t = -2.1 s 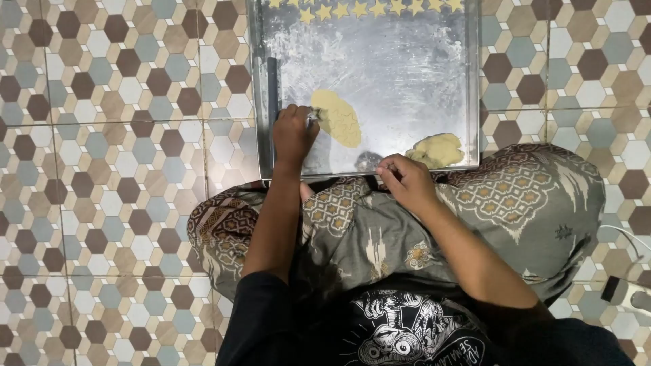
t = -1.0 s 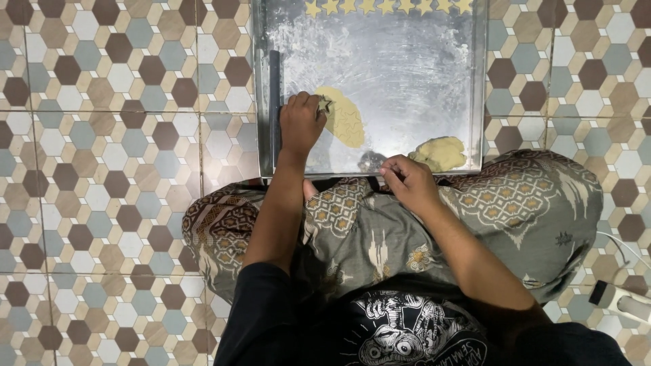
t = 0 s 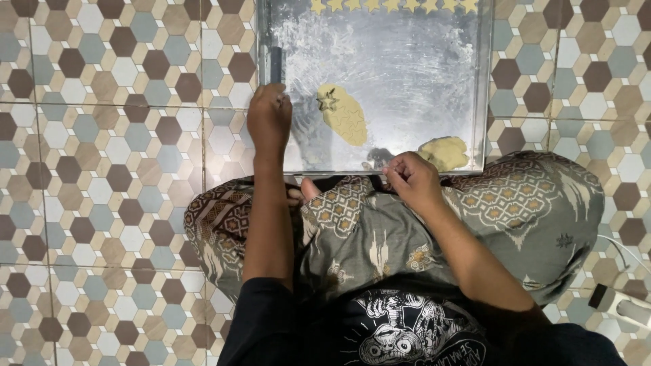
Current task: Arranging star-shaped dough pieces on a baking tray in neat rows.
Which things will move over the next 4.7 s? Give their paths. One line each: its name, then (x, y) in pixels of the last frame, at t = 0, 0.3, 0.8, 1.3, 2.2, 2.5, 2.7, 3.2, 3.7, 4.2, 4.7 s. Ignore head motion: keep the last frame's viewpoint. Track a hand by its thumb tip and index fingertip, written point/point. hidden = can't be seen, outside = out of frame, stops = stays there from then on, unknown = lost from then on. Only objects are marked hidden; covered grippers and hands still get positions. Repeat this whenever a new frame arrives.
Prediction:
gray pipe rolling pin: (276, 73) (276, 73) (276, 73) (276, 73) (276, 73) (276, 73) (276, 73) (276, 73) (276, 73) (253, 139) (257, 162)
left hand: (281, 100)/(283, 89) (355, 251)/(359, 241) (71, 362)/(53, 343) (311, 201)/(294, 189) (303, 203)/(298, 209) (315, 192)/(306, 194) (325, 200)/(313, 206) (183, 234)/(179, 233) (274, 149)/(264, 151) (255, 154)/(249, 149) (265, 156)/(257, 158)
right hand: (387, 170)/(394, 170) (359, 119)/(368, 122) (269, 72)/(258, 52) (338, 187)/(323, 181) (382, 154)/(369, 143) (436, 155)/(437, 136) (441, 157)/(440, 143) (433, 173)/(432, 159) (434, 177)/(430, 167) (430, 182)/(425, 173) (419, 180)/(415, 168)

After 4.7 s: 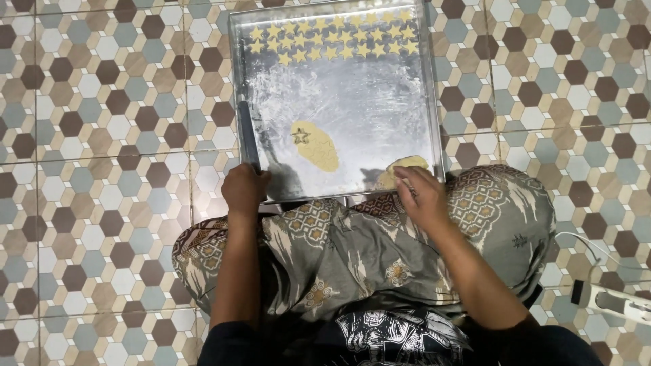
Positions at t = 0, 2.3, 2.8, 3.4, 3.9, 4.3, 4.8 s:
gray pipe rolling pin: (249, 145) outside (475, 68) (467, 86) (483, 67) stops
left hand: (261, 176)/(253, 179) (422, 241)/(424, 236) (445, 206)/(438, 194) (432, 234)/(428, 234) (431, 233)/(427, 231) (442, 257)/(442, 249) (310, 116)/(314, 110)
right hand: (398, 180)/(394, 170) outside (474, 111)/(484, 114) (474, 125)/(488, 115) (464, 125)/(468, 111) (460, 121)/(463, 108) (425, 115)/(423, 104)

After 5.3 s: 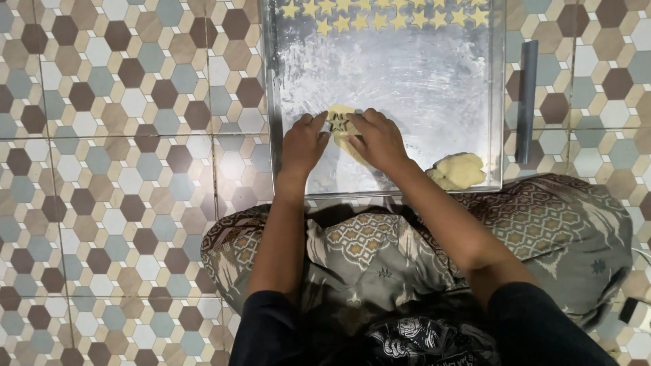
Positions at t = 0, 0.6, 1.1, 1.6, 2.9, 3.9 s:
left hand: (325, 134)/(325, 114) (330, 133)/(331, 123) (327, 133)/(330, 127) (327, 133)/(331, 127) (326, 134)/(328, 125) (330, 132)/(328, 118)
right hand: (351, 137)/(349, 117) (343, 136)/(342, 125) (344, 134)/(340, 125) (344, 133)/(341, 126) (342, 132)/(341, 129) (418, 181)/(422, 163)

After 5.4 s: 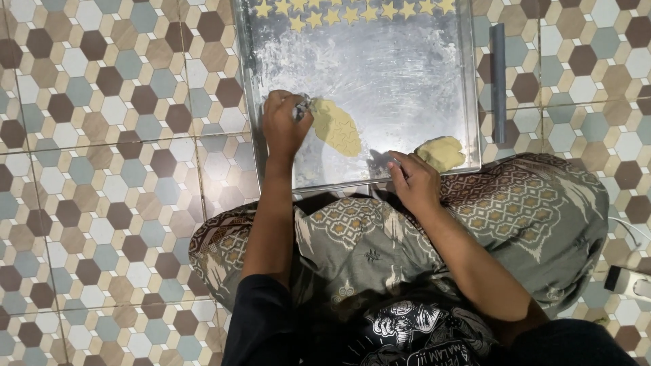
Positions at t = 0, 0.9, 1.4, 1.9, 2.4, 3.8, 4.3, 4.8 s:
star-shaped metal cookie cutter: (303, 106) (327, 109) (327, 110) (328, 112) (329, 112) (328, 117) stops
left hand: (305, 112)/(302, 102) (325, 117)/(319, 101) (319, 121)/(315, 100) (325, 123)/(324, 108) (317, 124)/(321, 107) (310, 111)/(314, 109) (319, 137)/(319, 128) (301, 129)/(304, 116)

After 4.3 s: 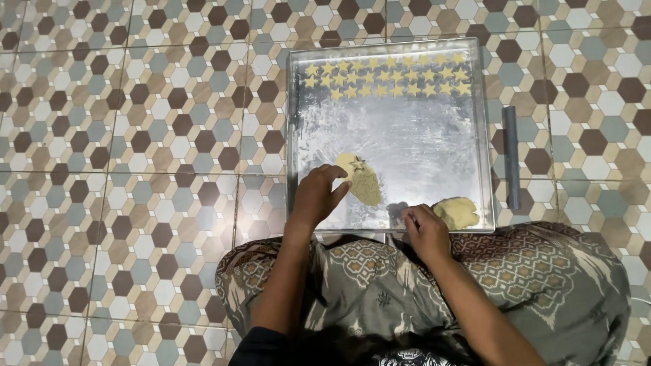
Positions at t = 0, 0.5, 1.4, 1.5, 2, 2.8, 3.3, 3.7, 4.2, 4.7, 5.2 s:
left hand: (345, 183)/(346, 176) (330, 176)/(334, 165) (339, 171)/(343, 166) (337, 170)/(342, 164) (341, 169)/(342, 162) (356, 181)/(353, 172) (347, 176)/(354, 173) (352, 178)/(355, 174) stops
right hand: (407, 216)/(405, 215) (407, 217)/(403, 212) (381, 166)/(381, 161) (384, 165)/(383, 162) (379, 165)/(384, 164) (364, 177)/(359, 165) (366, 177)/(361, 168) stops

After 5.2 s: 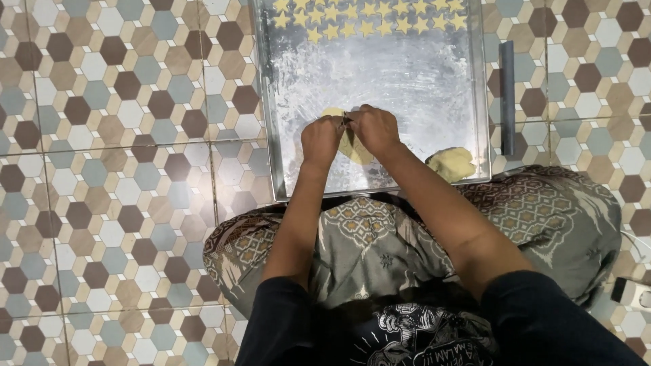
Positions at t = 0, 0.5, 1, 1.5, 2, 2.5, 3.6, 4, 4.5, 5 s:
star-shaped metal cookie cutter: (346, 120) (346, 117) (345, 113) (345, 115) (346, 114) (401, 109) (402, 119) stops
left hand: (341, 127)/(339, 130) (341, 126)/(338, 127) (273, 153)/(254, 131) (247, 137)/(241, 126) (250, 137)/(244, 126) (251, 137)/(245, 126) (341, 190)/(335, 184) (338, 213)/(328, 222) (342, 214)/(337, 213) (347, 208)/(336, 211)
right hand: (351, 123)/(351, 123) (351, 122)/(355, 124) (353, 120)/(352, 108) (350, 121)/(350, 110) (349, 121)/(351, 112) (399, 118)/(404, 108) (393, 196)/(395, 193) (390, 203)/(396, 205) (395, 210)/(400, 207) (399, 212)/(404, 211)

